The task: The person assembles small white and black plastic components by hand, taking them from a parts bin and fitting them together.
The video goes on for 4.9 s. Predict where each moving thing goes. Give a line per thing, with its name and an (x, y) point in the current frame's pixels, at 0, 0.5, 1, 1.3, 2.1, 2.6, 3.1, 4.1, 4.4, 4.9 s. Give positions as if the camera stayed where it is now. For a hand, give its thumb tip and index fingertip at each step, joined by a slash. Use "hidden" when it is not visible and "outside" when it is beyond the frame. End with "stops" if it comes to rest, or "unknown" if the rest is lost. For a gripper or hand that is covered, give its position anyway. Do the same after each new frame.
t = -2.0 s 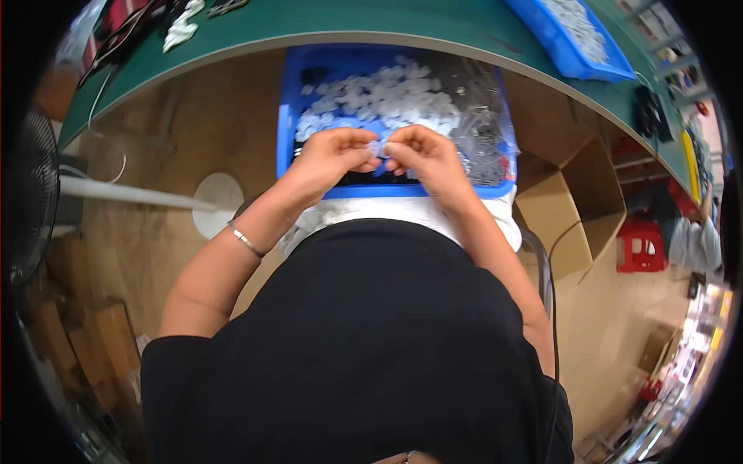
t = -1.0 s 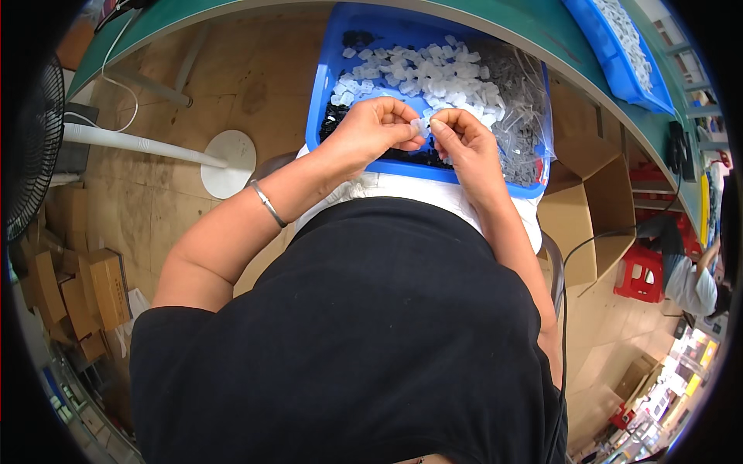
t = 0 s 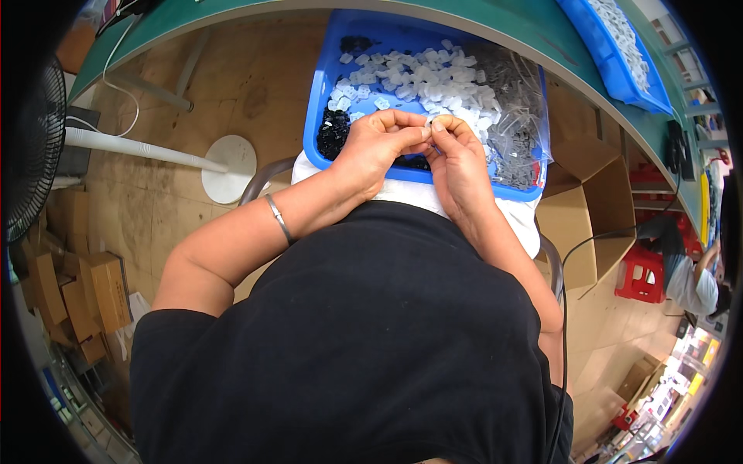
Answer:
small white plastic housing: (428, 124) (419, 123) (422, 140) (418, 141) (417, 141) (422, 140) (425, 144) (430, 145) (476, 116) hidden
left hand: (424, 127)/(424, 124) (421, 120)/(417, 118) (424, 137)/(425, 136) (420, 137)/(422, 136) (417, 139)/(420, 134) (421, 141)/(427, 132) (424, 147)/(430, 135) (425, 142)/(428, 134) (422, 122)/(425, 109) (374, 101)/(377, 87)
right hand: (436, 120)/(435, 119) (445, 123)/(447, 113) (504, 142)/(507, 137) (508, 142)/(508, 141) (462, 141)/(458, 134) (440, 148)/(438, 140) (435, 152)/(437, 141) (440, 148)/(436, 142) (483, 122)/(482, 113) (588, 41)/(593, 30)

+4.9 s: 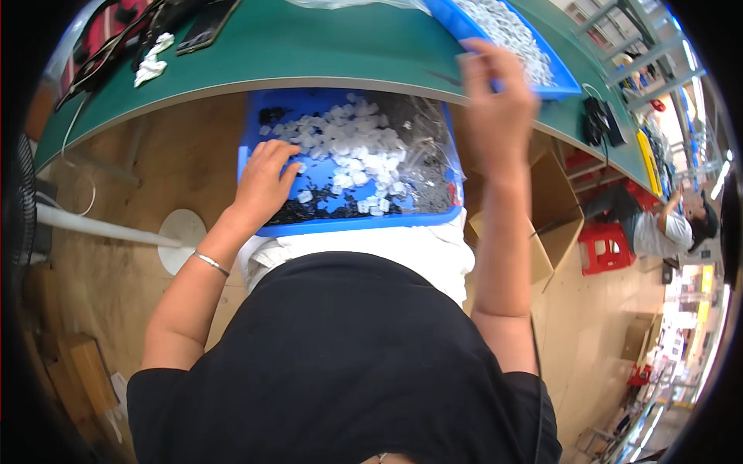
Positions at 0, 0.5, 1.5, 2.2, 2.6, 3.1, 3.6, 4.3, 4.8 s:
left hand: (294, 164)/(295, 151) (296, 174)/(295, 164) (321, 179)/(325, 171) (327, 182)/(330, 172) (325, 181)/(329, 173) (327, 178)/(329, 171) stops
right hand: (468, 61)/(472, 48) (312, 208)/(311, 207) (349, 174)/(346, 174) (349, 171)/(345, 172) (349, 173)/(347, 174) (347, 177)/(347, 175) (344, 183)/(340, 177) (346, 181)/(350, 166) (424, 147)/(422, 142)

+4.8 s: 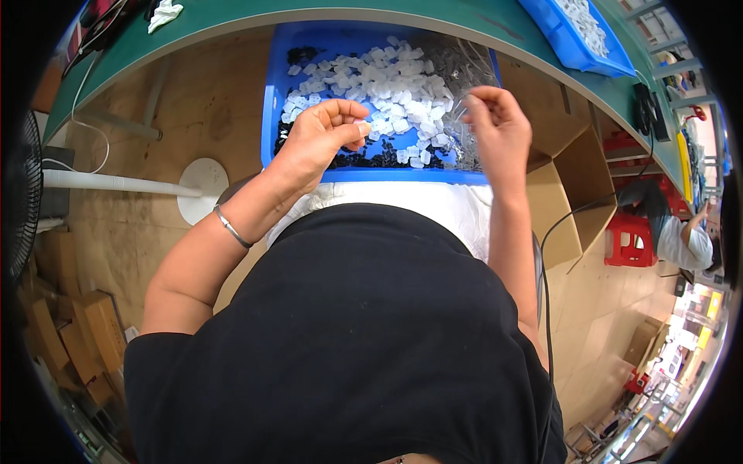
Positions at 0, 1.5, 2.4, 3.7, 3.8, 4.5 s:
small white plastic housing: (363, 129) (375, 135) (377, 132) (380, 141) stops
right hand: (472, 99)/(470, 94) (425, 117)/(422, 111) (392, 138)/(389, 131) (393, 138)/(387, 133) (393, 138)/(388, 133) (390, 137)/(390, 139)

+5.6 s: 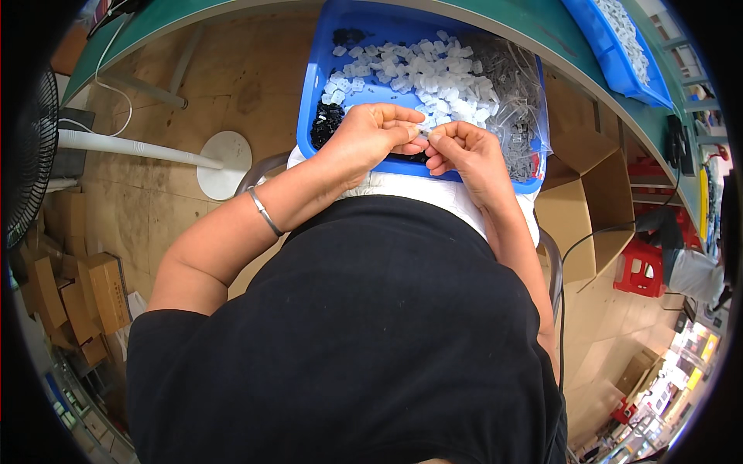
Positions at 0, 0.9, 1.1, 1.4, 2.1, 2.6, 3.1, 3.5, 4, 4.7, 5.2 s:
small white plastic housing: hidden hidden hidden hidden (386, 100) (393, 108) (401, 117) (409, 121) (408, 125) (413, 130) (410, 133)
left hand: (418, 127)/(420, 120) (372, 111)/(369, 104) (355, 111)/(354, 101) (356, 109)/(354, 102) (389, 101)/(389, 97) (390, 106)/(397, 102) (394, 114)/(400, 110) (401, 117)/(407, 112) (402, 120)/(409, 109) (413, 132)/(414, 117) (413, 128)/(414, 126)
right hand: (436, 134)/(431, 140) (590, 33)/(590, 20) (402, 335)/(380, 306) (405, 461)/(369, 453) (410, 138)/(410, 136) (404, 141)/(410, 141) (416, 124)/(414, 128) (418, 120)/(419, 124) (419, 126)/(424, 124) (441, 123)/(432, 116) (522, 127)/(523, 121)

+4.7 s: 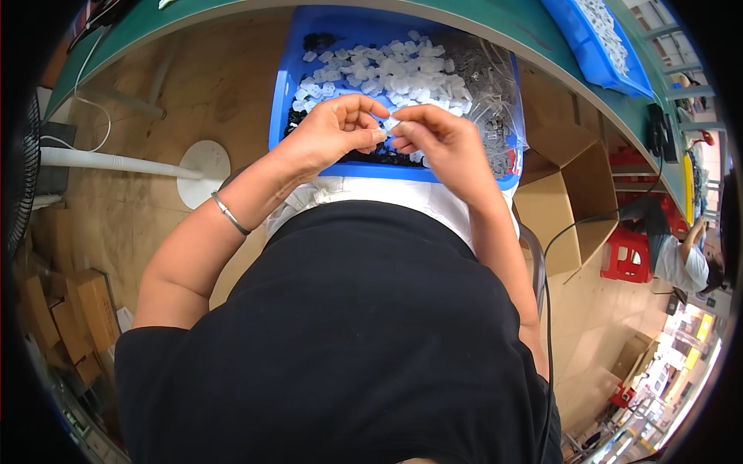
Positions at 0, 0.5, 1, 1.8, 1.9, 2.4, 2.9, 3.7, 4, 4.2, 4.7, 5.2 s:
small white plastic housing: (384, 132) (382, 135) (381, 130) (387, 129) (387, 129) (391, 131) (395, 136) (390, 132) (397, 130) (566, 36) hidden hidden
left hand: (385, 134)/(386, 120) (385, 131)/(386, 129) (384, 125)/(388, 122) (385, 132)/(388, 123) (385, 132)/(386, 122) (390, 131)/(390, 122) (390, 136)/(394, 126) (385, 130)/(388, 120) (389, 126)/(393, 113) (357, 99)/(359, 85) (349, 135)/(347, 126) (338, 113)/(337, 108)
right hand: (412, 124)/(403, 118) (497, 123)/(498, 117) (504, 119)/(505, 117) (410, 125)/(404, 119) (408, 126)/(403, 121) (405, 129)/(402, 127) (403, 132)/(403, 130) (403, 133)/(399, 130) (413, 129)/(410, 124) (578, 48)/(578, 42) (411, 124)/(404, 107) (363, 145)/(366, 143)

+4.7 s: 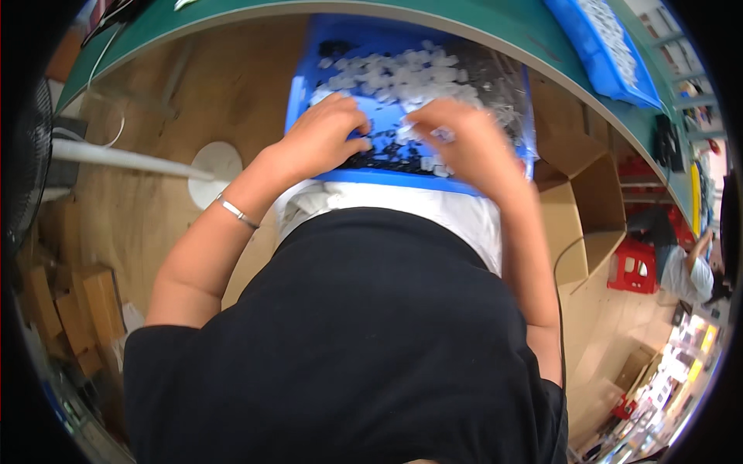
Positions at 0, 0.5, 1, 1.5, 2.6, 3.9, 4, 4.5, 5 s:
small white plastic housing: hidden hidden (359, 120) (387, 132) (395, 130) (400, 118) (402, 119) (398, 127) (397, 129)
left hand: (362, 141)/(360, 131) (352, 119)/(351, 114) (359, 119)/(360, 114) (384, 133)/(387, 125) (386, 131)/(390, 123) (400, 124)/(397, 112) (401, 126)/(399, 112) (400, 127)/(398, 116) (398, 127)/(398, 119)
right hand: (423, 131)/(417, 115) (376, 151)/(378, 149) (380, 151)/(378, 145) (403, 138)/(397, 134) (410, 134)/(406, 132) (409, 126)/(410, 119) (409, 125)/(410, 117) (405, 134)/(402, 127) (506, 132)/(507, 128)

